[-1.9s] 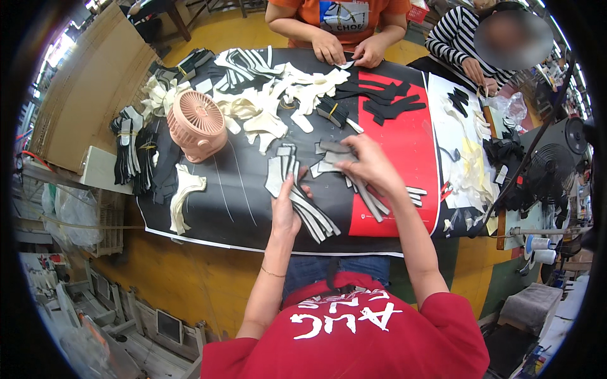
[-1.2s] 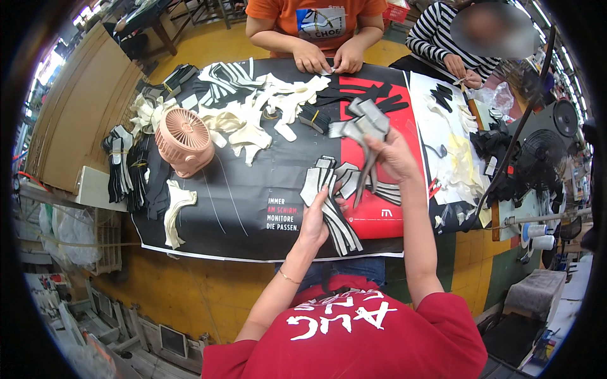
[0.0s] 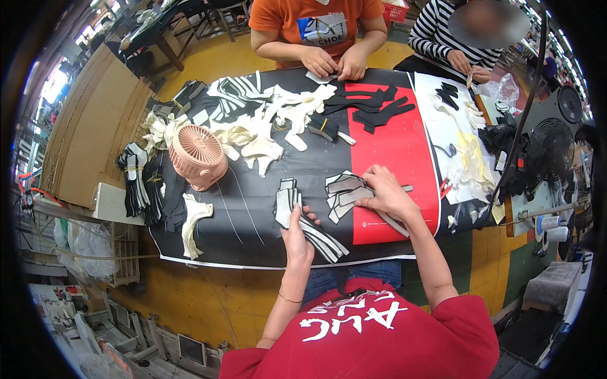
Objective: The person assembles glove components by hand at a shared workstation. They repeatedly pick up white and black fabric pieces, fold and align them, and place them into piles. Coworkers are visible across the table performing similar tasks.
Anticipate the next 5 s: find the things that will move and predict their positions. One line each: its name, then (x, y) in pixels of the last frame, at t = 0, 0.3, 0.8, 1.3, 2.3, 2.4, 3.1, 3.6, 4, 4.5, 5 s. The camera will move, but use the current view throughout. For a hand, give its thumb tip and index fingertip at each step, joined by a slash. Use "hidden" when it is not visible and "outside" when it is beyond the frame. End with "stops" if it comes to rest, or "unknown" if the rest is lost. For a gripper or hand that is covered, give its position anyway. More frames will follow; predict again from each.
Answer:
stack of grey, black-edged fabric pieces: (302, 218) (301, 218) (316, 201) (321, 193) (335, 189) (335, 189) (339, 189) (343, 196) (309, 211) (328, 213) (338, 248)
second stack of grey, black-edged fabric pieces: (357, 195) (348, 198) (358, 201) (358, 179) (367, 174) (367, 174) (377, 178) (374, 184) (372, 183) (357, 185) (382, 206)
left hand: (295, 206)/(299, 204) (296, 207)/(298, 204) (316, 185)/(322, 180) (332, 181)/(329, 187) (347, 197)/(338, 185) (346, 196)/(338, 186) (350, 194)/(343, 188) (355, 201)/(349, 195) (312, 195)/(313, 193) (320, 197)/(329, 193) (352, 256)/(334, 243)
right hand: (359, 202)/(364, 180) (349, 206)/(352, 183) (364, 200)/(348, 181) (350, 193)/(350, 173) (366, 185)/(361, 161) (367, 184)/(361, 164) (395, 190)/(393, 183) (376, 192)/(374, 177) (368, 190)/(380, 172) (354, 193)/(364, 173) (376, 242)/(356, 222)

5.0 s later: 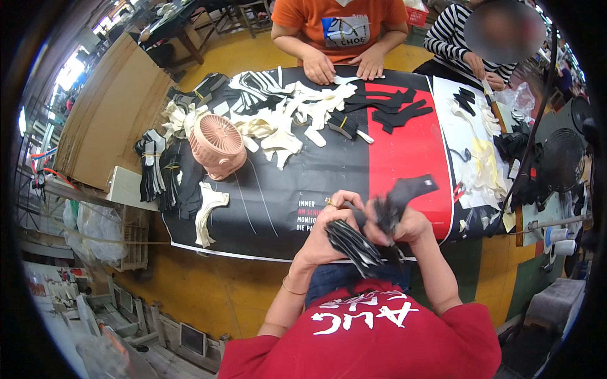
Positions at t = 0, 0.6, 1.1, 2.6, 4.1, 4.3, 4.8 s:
stack of grey, black-edged fabric pieces: (351, 243) (351, 251) (340, 240) (355, 236) (356, 260) (341, 254) (308, 258)
second stack of grey, black-edged fabric pieces: (396, 204) (383, 249) hidden hidden hidden hidden hidden
left hand: (364, 252)/(348, 237) (375, 266)/(364, 191) (347, 232)/(340, 210) (365, 238)/(338, 202) (374, 289)/(385, 264) (357, 276)/(364, 259) (332, 278)/(330, 253)
right hand: (389, 239)/(371, 218) (359, 248)/(348, 244) (348, 223)/(337, 241) (357, 247)/(366, 211) (359, 292)/(338, 254) (335, 204)/(325, 186) (310, 117)/(313, 113)

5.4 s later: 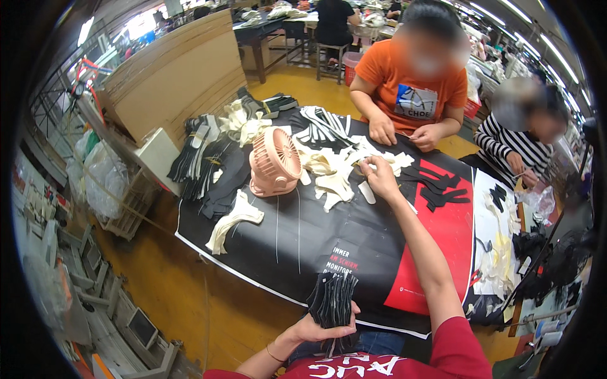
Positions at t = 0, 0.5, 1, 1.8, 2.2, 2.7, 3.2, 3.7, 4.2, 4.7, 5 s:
stack of grey, black-edged fabric pieces: (333, 305) (323, 279) (332, 264) (363, 294) (370, 307) (346, 262) (400, 329) (371, 300) (401, 294) (390, 280) (389, 281)
yellow rubber band: (362, 166) (376, 195) (392, 233) (395, 303) (381, 291) (442, 325) (434, 308) (365, 312) (406, 293) (391, 278) (391, 277)
stack of black fabric pieces: (226, 182) (226, 182) (226, 182) (226, 182) (226, 182) (226, 182) (226, 182) (226, 182) (226, 182) (236, 169) (228, 171)
left hand: (350, 331)/(356, 309) (351, 311)/(353, 291) (383, 306)/(383, 283) (390, 316)/(390, 285) (375, 320)/(376, 282) (370, 290)/(367, 273) (386, 353)/(388, 342) (374, 328)/(367, 310) (334, 312)/(342, 294) (248, 187)/(223, 165) (236, 165)/(229, 166)
right hand: (360, 164)/(363, 165) (367, 182)/(365, 175) (389, 226)/(382, 218) (371, 326)/(380, 266) (381, 275)/(380, 266) (443, 359)/(438, 342) (435, 341)/(410, 277) (398, 327)/(412, 299) (404, 284)/(421, 250) (394, 267)/(404, 240) (391, 266)/(399, 242)

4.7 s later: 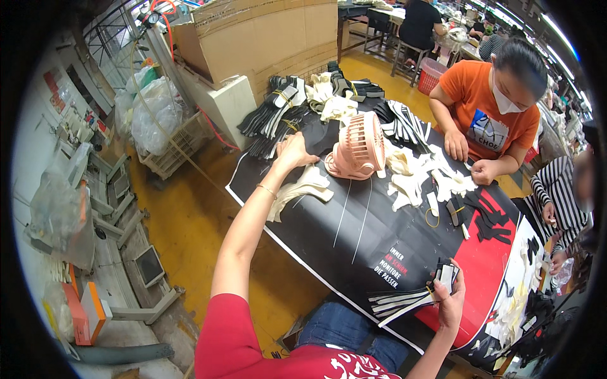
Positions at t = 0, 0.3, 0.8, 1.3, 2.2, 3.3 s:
stack of grey, black-edged fabric pieces: (424, 294) (422, 294) (420, 296) (365, 245) (378, 220) (378, 220)
yellow rubber band: (430, 292) (428, 291) (427, 293) (376, 247) (389, 222) (389, 222)
stack of black fabric pieces: (308, 139) (301, 139) (283, 122) (277, 160) (387, 305) (380, 307)
small banded bundle of black strips: (456, 210) (456, 210) (456, 210) (456, 210) (456, 210) (481, 202)
left hand: (316, 161)/(295, 132) (312, 136)/(302, 135) (298, 103)/(299, 112) (261, 168)/(268, 152) (376, 326)/(383, 285) (372, 325)/(375, 291)
right hand: (436, 282)/(450, 259) (432, 280)/(444, 260) (430, 281)/(441, 261) (389, 235)/(398, 207) outside (478, 211)/(498, 197)

